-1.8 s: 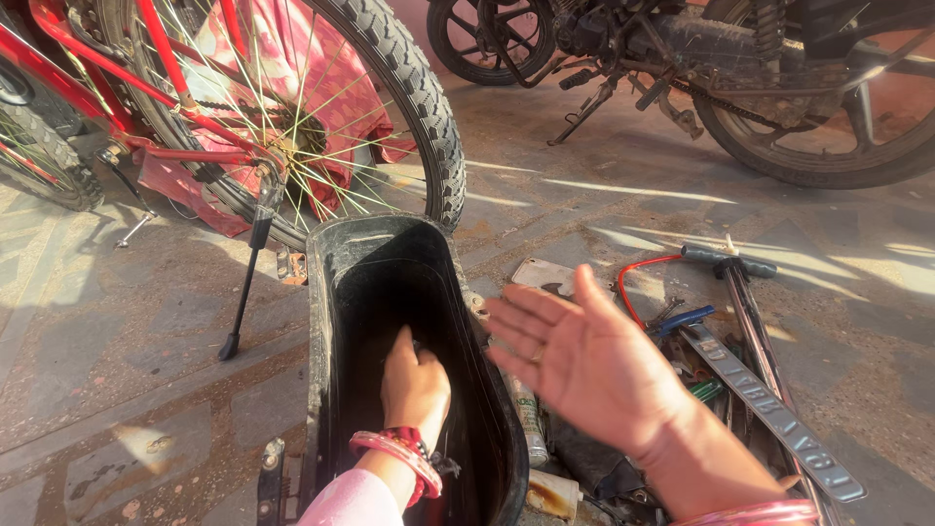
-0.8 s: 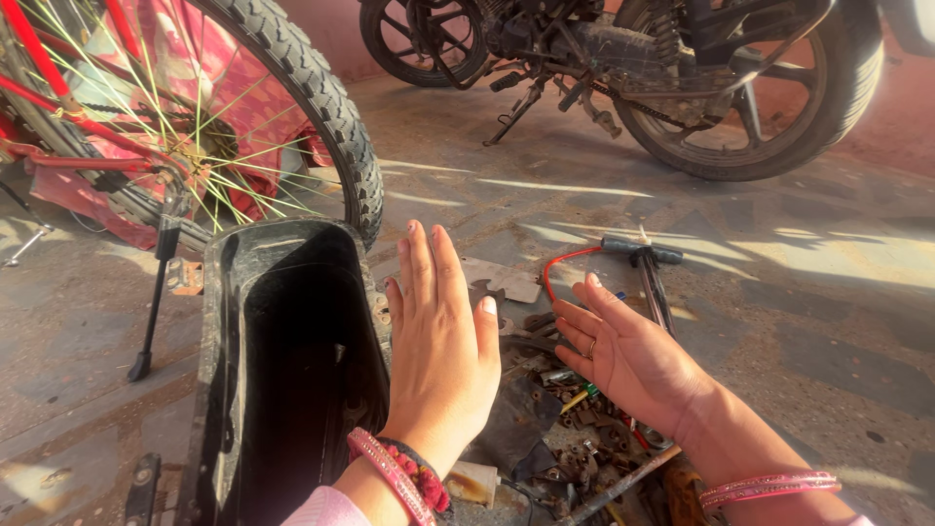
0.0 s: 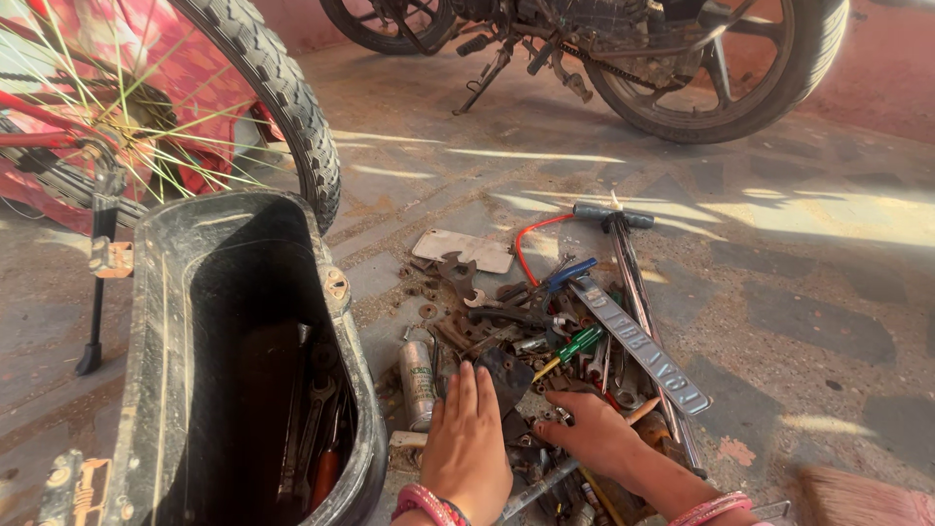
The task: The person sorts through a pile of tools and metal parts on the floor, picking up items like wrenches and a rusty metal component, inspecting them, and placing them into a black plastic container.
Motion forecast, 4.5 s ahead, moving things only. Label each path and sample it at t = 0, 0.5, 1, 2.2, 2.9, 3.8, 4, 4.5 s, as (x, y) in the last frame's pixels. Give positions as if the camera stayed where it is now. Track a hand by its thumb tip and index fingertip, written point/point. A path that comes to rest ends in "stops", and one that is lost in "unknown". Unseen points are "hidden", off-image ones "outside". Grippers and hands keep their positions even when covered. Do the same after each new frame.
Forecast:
flat rusty metal chisel: hidden hidden hidden (546, 356) (443, 278) (303, 300) (323, 314) hidden
left hand: (491, 437)/(477, 368) (492, 457)/(484, 394) (488, 469)/(482, 405) (530, 398)/(526, 392) (453, 307)/(454, 300) (315, 311)/(325, 308) (330, 341)/(339, 347) (340, 382)/(328, 386)
right hand: (542, 430)/(552, 394) (544, 456)/(548, 423) (549, 454)/(553, 435) (589, 317)/(586, 321) (473, 278)/(449, 257) (342, 256)/(313, 294) (314, 291)/(300, 332) (316, 323)/(337, 361)

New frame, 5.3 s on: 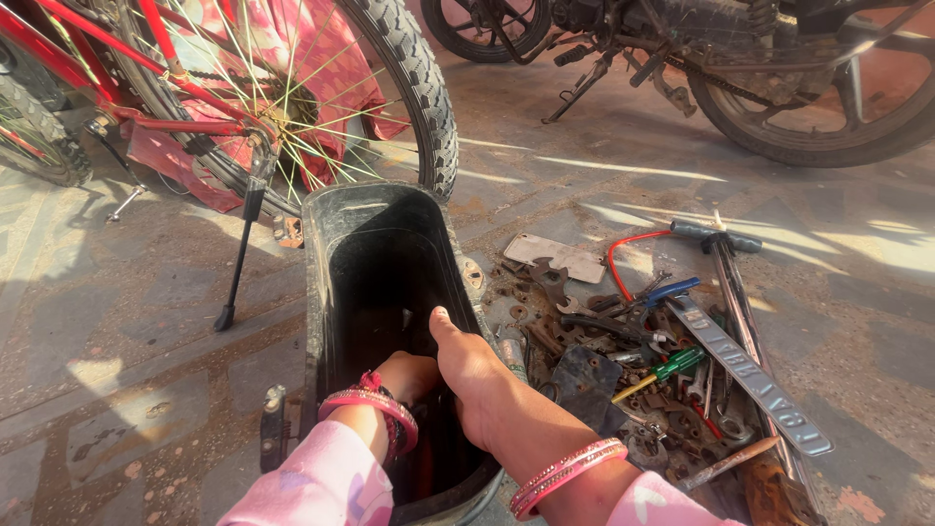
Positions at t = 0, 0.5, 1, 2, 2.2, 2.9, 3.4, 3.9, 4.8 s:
large silver open-ended wrench: hidden hidden hidden hidden hidden outside outside outside (675, 502)
left hand: (435, 366)/(406, 356) (430, 308)/(372, 279) (514, 267)/(458, 188) (622, 408)/(623, 314) (632, 427)/(634, 355) (649, 488)/(646, 428) (646, 488)/(651, 447) (654, 469)/(649, 449) (660, 418)/(648, 407)
right hand: (442, 311)/(452, 348) (444, 292)/(446, 271) (530, 275)/(551, 223) (682, 365)/(697, 309) (688, 412)/(691, 354) (700, 492)/(689, 441) (716, 500)/(695, 471) (706, 497)/(691, 475) (710, 490)/(696, 455)

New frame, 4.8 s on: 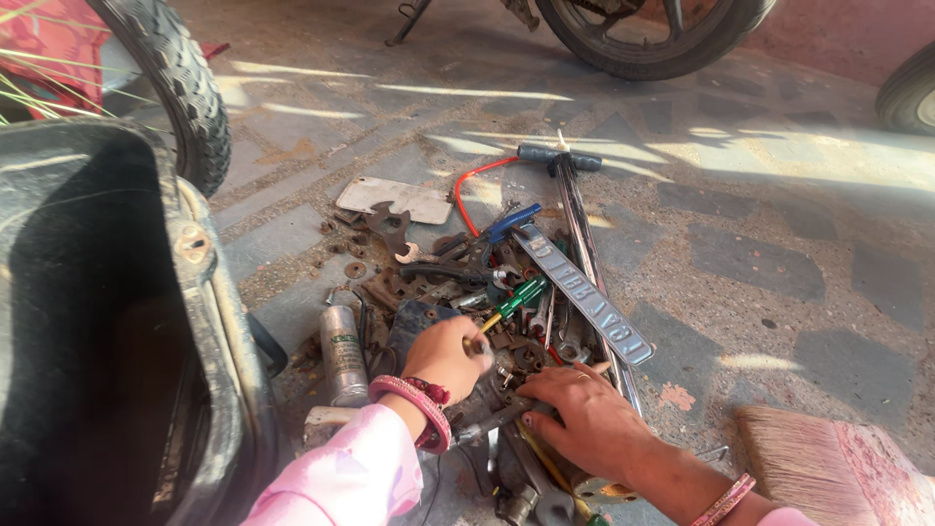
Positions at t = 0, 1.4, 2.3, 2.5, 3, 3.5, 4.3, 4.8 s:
large silver open-ended wrench: (511, 435) (475, 247) (58, 179) (90, 275) (212, 319) hidden hidden hidden
left hand: (490, 359)/(480, 350) (471, 256)/(473, 251) (97, 162)/(105, 112) (102, 227)/(119, 203) (219, 317)/(238, 333) (180, 288)/(181, 307) (182, 192)/(99, 149) (234, 216)/(142, 162)
right hand: (531, 421)/(522, 389) (480, 323)/(487, 318) (279, 290)/(272, 275) (216, 293)/(212, 283) (148, 275)/(178, 292) (165, 316)/(171, 286) (204, 241)/(202, 203) (249, 247)/(245, 214)

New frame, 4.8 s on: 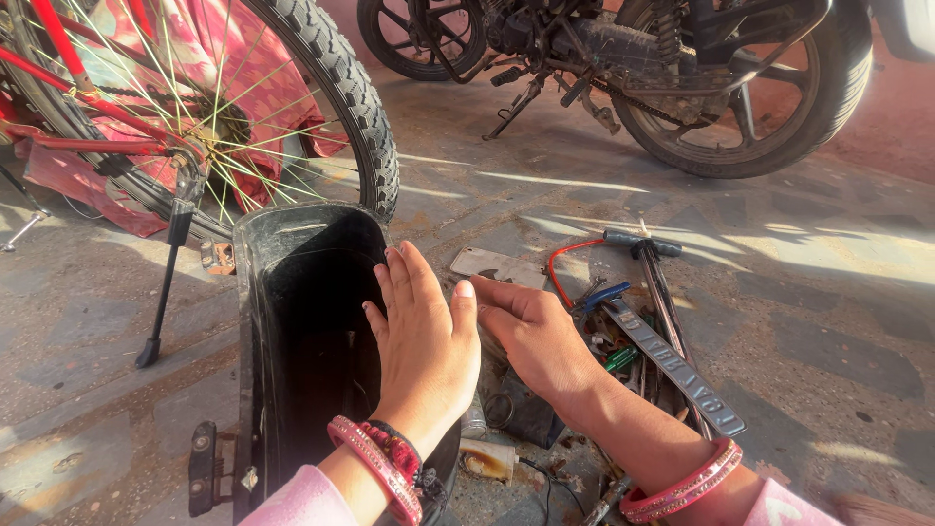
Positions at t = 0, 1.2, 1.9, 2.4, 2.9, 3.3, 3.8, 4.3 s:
rusty flanged metal hub: (713, 515) (713, 515) (713, 515) (712, 515) (707, 503) (680, 448) (668, 403) (654, 361)
left hand: (464, 285)/(401, 245) (608, 377)/(583, 310) (704, 458)/(688, 405) (695, 474)/(672, 441) (637, 418)/(639, 428) (640, 408)/(645, 424) (639, 377)/(630, 363) (632, 350)/(623, 335)
right hand: (477, 308)/(461, 283) (645, 366)/(635, 326) (720, 466)/(705, 432) (704, 508)/(717, 458) (711, 489)/(707, 463) (706, 417)/(678, 424) (693, 392)/(660, 388) (673, 356)/(642, 352)

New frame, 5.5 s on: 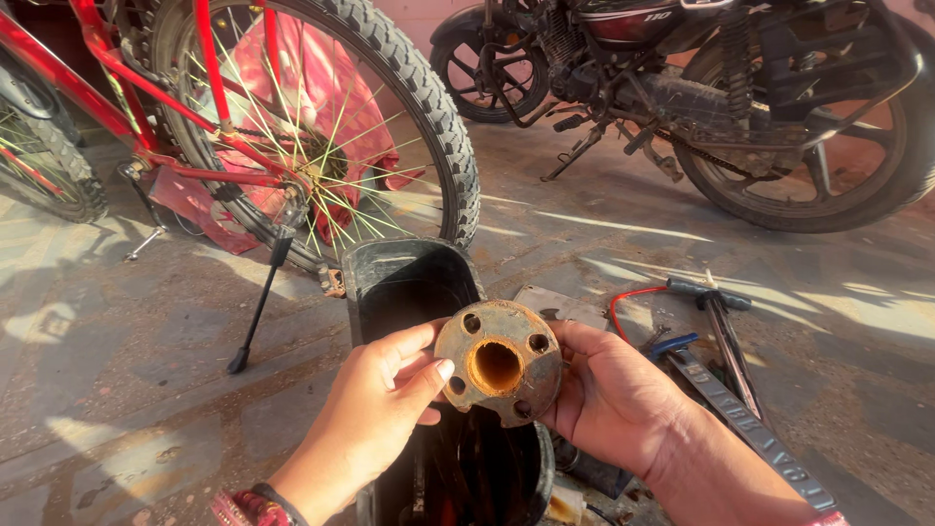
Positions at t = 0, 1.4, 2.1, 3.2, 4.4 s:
rusty flanged metal hub: (497, 362) (428, 375) (434, 385) hidden (423, 391)
left hand: (452, 363)/(458, 328) (387, 392)/(367, 315) (398, 389)/(383, 317) (411, 365)/(409, 301) (669, 430)/(662, 345)
right hand: (549, 324)/(514, 328) (428, 374)/(446, 343) (415, 392)/(438, 359) (440, 319)/(437, 305) (734, 381)/(720, 364)

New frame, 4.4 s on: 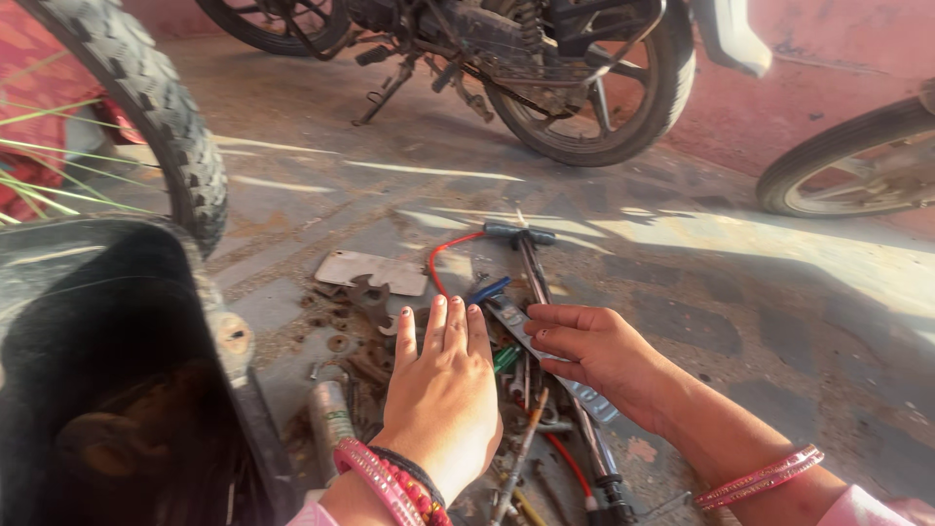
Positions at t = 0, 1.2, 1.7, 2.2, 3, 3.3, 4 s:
left hand: (478, 400)/(468, 307) (523, 488)/(520, 440) (483, 475)/(476, 453) (513, 484)/(512, 471) (503, 463)/(501, 429) (485, 466)/(480, 431) (529, 455)/(518, 399)
right hand: (540, 333)/(531, 314) (594, 496)/(614, 469) (605, 483)/(613, 476) (592, 471)/(609, 438) (561, 461)/(559, 404) (563, 465)/(546, 417) (573, 379)/(572, 380)

